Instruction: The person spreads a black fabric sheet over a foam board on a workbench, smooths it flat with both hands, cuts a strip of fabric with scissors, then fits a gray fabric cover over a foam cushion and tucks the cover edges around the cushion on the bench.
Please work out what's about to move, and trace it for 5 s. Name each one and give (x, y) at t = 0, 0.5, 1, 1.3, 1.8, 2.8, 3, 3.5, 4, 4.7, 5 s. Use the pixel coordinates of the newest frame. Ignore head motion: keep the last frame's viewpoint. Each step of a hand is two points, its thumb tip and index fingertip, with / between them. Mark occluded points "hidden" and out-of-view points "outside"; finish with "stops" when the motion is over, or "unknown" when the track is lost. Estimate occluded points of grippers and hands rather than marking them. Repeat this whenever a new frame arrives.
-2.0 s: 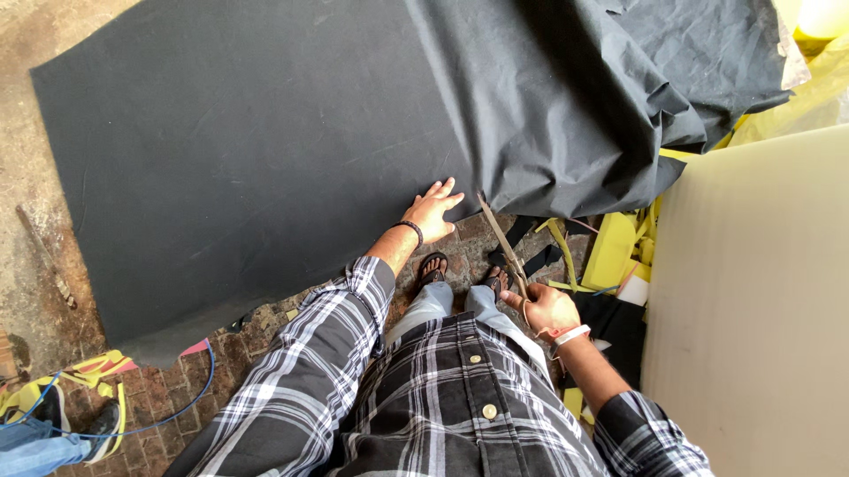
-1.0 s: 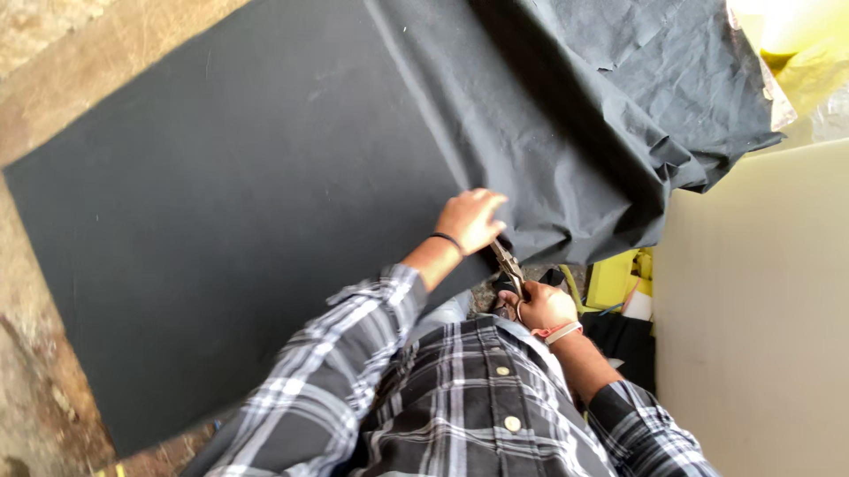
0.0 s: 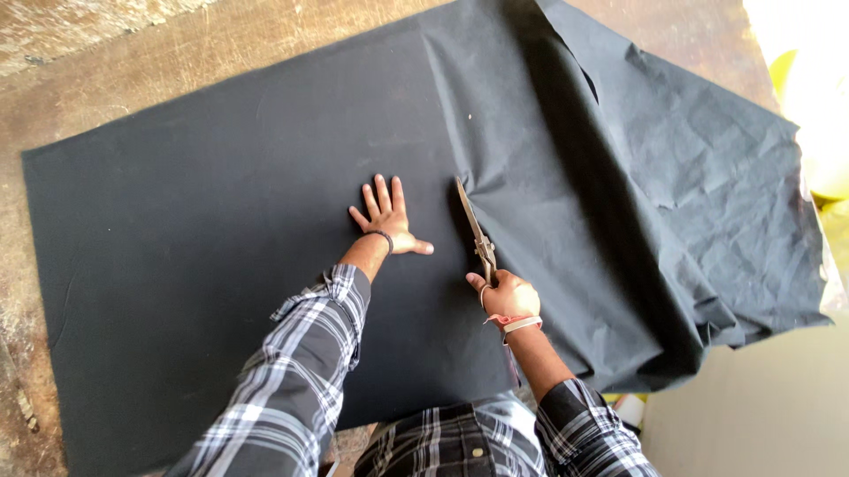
large metal scissors: (483, 246) (464, 176) (443, 91) (449, 73) (628, 213) (575, 303) (572, 296) (515, 341) (538, 340) (561, 299) (561, 298)
loose black fabric sheet: (650, 212) (650, 212) (650, 212) (650, 212) (707, 245) (641, 169) (631, 169) (661, 227) (639, 209) (630, 203) (630, 203)
left hand: (429, 251)/(392, 176) (431, 256)/(392, 180) (433, 256)/(395, 182) (433, 255)/(397, 183) (440, 252)/(402, 179) (505, 326)/(508, 337) (510, 334)/(512, 339) (523, 329)/(529, 333) (579, 345)/(563, 331) (466, 338)/(451, 339) (473, 339)/(478, 339)
right hand: (468, 275)/(493, 288) (448, 201)/(471, 217) (429, 119)/(454, 134) (435, 95)/(460, 108) (602, 241)/(621, 263) (615, 330)/(637, 308) (620, 318)/(632, 281) (550, 355)/(569, 318) (574, 354)/(593, 320) (603, 310)/(617, 301) (602, 309)/(618, 295)

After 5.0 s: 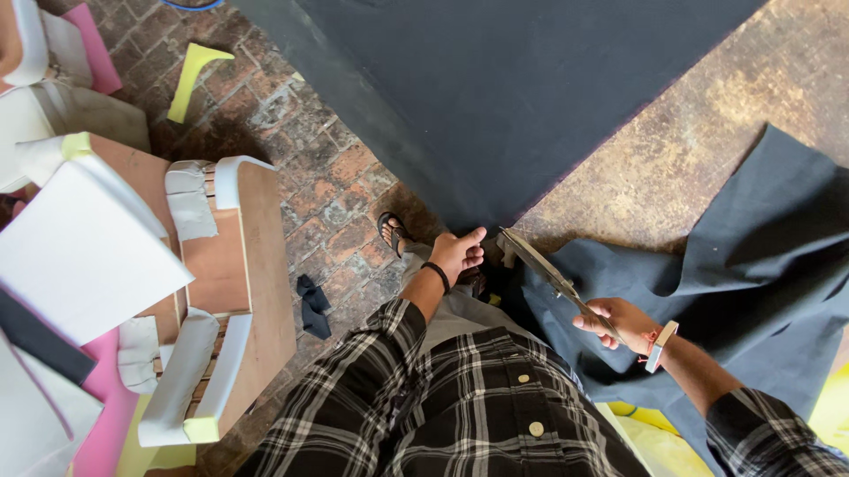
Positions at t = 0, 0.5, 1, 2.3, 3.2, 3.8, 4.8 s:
large metal scissors: (561, 285) (532, 250) (446, 158) (406, 116) outside (333, 31) (286, 34)
wide black fabric strip: hidden (417, 166) (384, 131) (312, 59) (290, 43) (300, 54) (259, 76)
left hand: (486, 226)/(483, 234) (482, 232)/(474, 242) (461, 250)/(448, 255) (352, 112)/(351, 115) (310, 140)/(295, 148) (306, 34)/(306, 7) (256, 70)/(272, 73)
right hand: (574, 321)/(592, 330) (540, 280)/(557, 294) (449, 172)/(468, 191) (415, 143)/(437, 161) (297, 9)/(323, 26) (334, 55)/(356, 80) (268, 72)/(281, 90)

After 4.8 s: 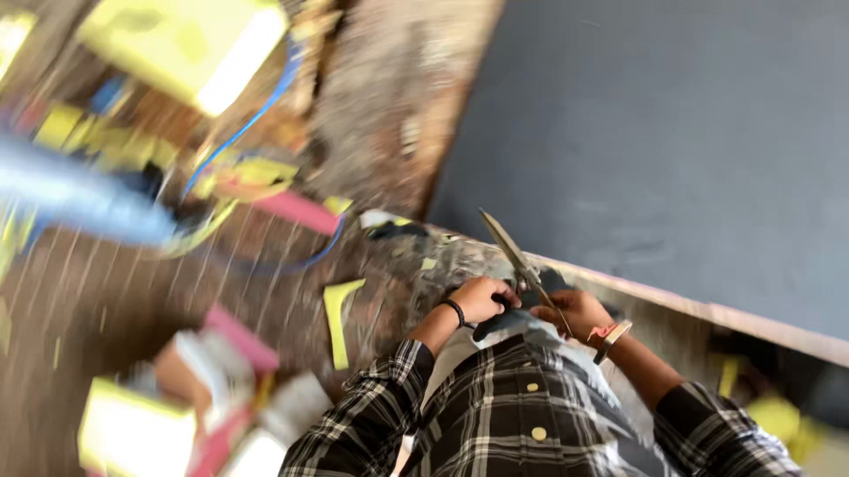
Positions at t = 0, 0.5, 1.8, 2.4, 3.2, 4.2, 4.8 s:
large metal scissors: (525, 270) (680, 408) outside outside outside stops
black fabric-covered foam board: (663, 133) (663, 133) (663, 133) (663, 133) (689, 135) outside outside
wide black fabric strip: (511, 315) (609, 397) (585, 428) (585, 428) hidden hidden hidden
left hand: (499, 310)/(514, 304) (595, 401)/(627, 387) (780, 419)/(782, 404) (746, 271)/(765, 233) (712, 290)/(723, 248) (707, 206)/(722, 220) (763, 339)/(749, 332)
right hand: (533, 311)/(541, 317) (602, 407)/(601, 405) outside outside outside/(846, 234) (824, 331)/(808, 296) outside

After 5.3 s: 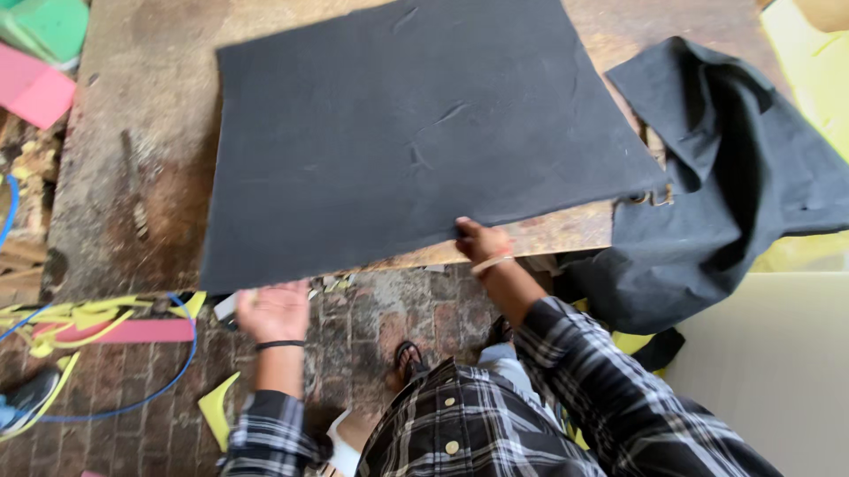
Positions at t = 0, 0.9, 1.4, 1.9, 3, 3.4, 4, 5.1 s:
large metal scissors: (655, 159) (655, 159) (648, 157) (647, 233) (589, 298) (506, 291) (484, 288) (347, 282)
black fabric-covered foam board: (405, 133) (388, 170) (385, 207) (397, 226) (382, 162) stops
narrow black fabric strip: hidden hidden hidden hidden (512, 309) (482, 305) (456, 304) (383, 298)
left hand: (239, 281)/(264, 264) (432, 292)/(424, 292) (526, 302)/(521, 304) (547, 302)/(548, 308) (549, 311)/(549, 316) (551, 320)/(549, 322) (429, 283)/(426, 289) (414, 324)/(404, 319)
right hand: (462, 217)/(466, 227) (584, 270)/(583, 270) (615, 184)/(643, 161) (645, 263)/(661, 277) (619, 314)/(629, 315) (524, 303)/(541, 302) (505, 298)/(526, 295) (377, 293)/(399, 291)

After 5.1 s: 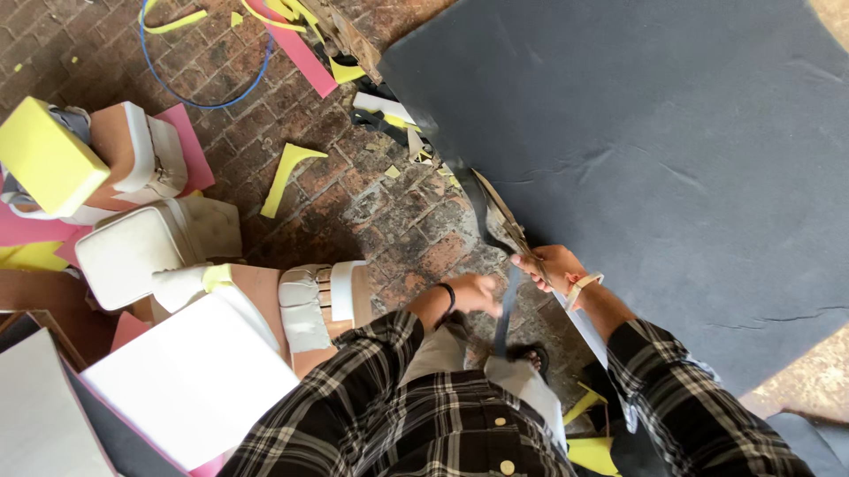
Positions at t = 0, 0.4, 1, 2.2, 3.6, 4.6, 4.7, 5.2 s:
large metal scissors: (508, 228) (514, 231) (438, 132) outside outside hidden hidden hidden
narrow black fabric strip: (501, 258) (489, 239) (419, 159) (371, 142) (460, 394) (433, 475) outside outside
left hand: (503, 307)/(494, 289) (480, 188)/(470, 202) (445, 228)/(432, 230) (375, 123)/(384, 125) (463, 389)/(459, 387) (430, 468)/(441, 468) (441, 473)/(453, 469) outside
right hand: (510, 256)/(524, 273) (517, 265)/(530, 283) (442, 163)/(455, 182) (366, 108)/(363, 116) (459, 399)/(458, 397) outside/(425, 473) outside outside

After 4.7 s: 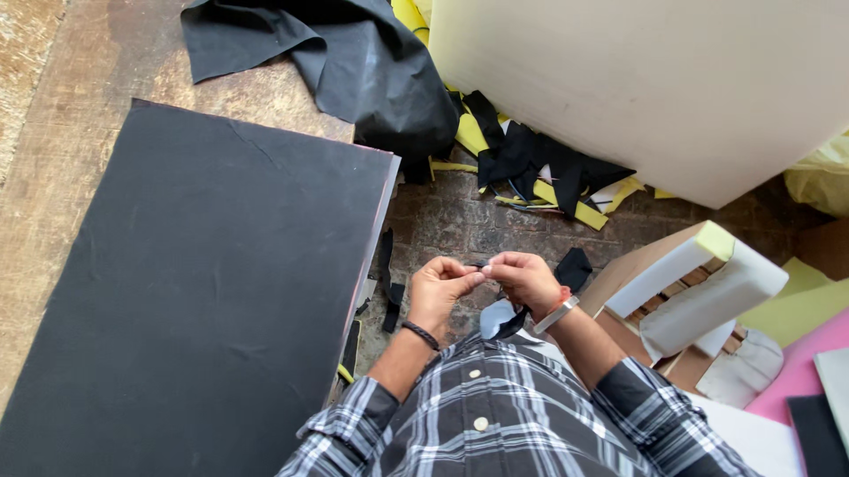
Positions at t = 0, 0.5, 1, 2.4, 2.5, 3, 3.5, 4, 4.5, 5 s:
narrow black fabric strip: (480, 268) (496, 210) (530, 190) (596, 186) (608, 197) (674, 162) (782, 120) (748, 107) (743, 103) (716, 76)
left hand: (478, 277)/(468, 272) (479, 205)/(462, 205) (514, 182)/(522, 168) (602, 170)/(597, 174) (603, 194)/(593, 190) (668, 163)/(671, 152) (775, 137)/(771, 102) (743, 109)/(734, 78) (752, 100)/(753, 69) (705, 50)/(701, 37)
right hand: (488, 269)/(489, 271) (514, 211)/(511, 214) (565, 190)/(566, 197) (589, 202)/(580, 206) (594, 210)/(588, 216) (667, 171)/(666, 174) (771, 139)/(767, 135) (745, 117)/(729, 121) (746, 107)/(734, 105) (736, 101)/(724, 112)

